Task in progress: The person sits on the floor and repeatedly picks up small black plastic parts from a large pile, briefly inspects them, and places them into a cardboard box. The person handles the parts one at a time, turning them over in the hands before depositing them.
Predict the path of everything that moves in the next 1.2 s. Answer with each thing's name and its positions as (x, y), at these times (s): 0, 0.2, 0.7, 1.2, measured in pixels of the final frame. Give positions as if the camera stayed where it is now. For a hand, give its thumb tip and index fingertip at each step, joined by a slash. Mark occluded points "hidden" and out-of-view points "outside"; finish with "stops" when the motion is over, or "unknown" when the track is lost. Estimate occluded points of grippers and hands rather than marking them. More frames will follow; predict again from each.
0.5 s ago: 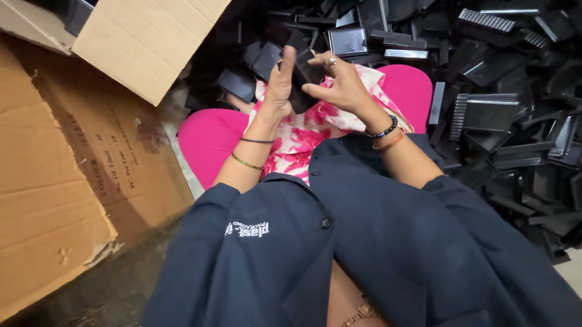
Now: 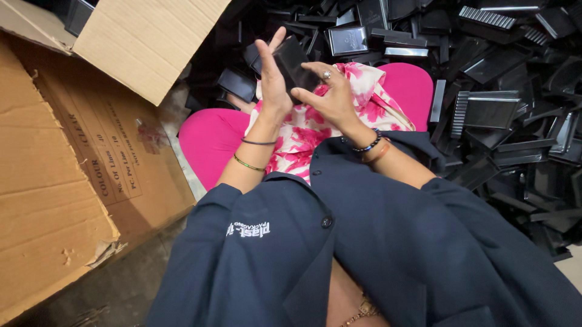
left hand: (264, 44)/(284, 27) (293, 54)/(276, 28) (277, 56)/(273, 48) (246, 29)/(209, 6)
right hand: (297, 93)/(306, 66) (300, 87)/(304, 58) (307, 82)/(304, 67) (329, 58)/(324, 11)

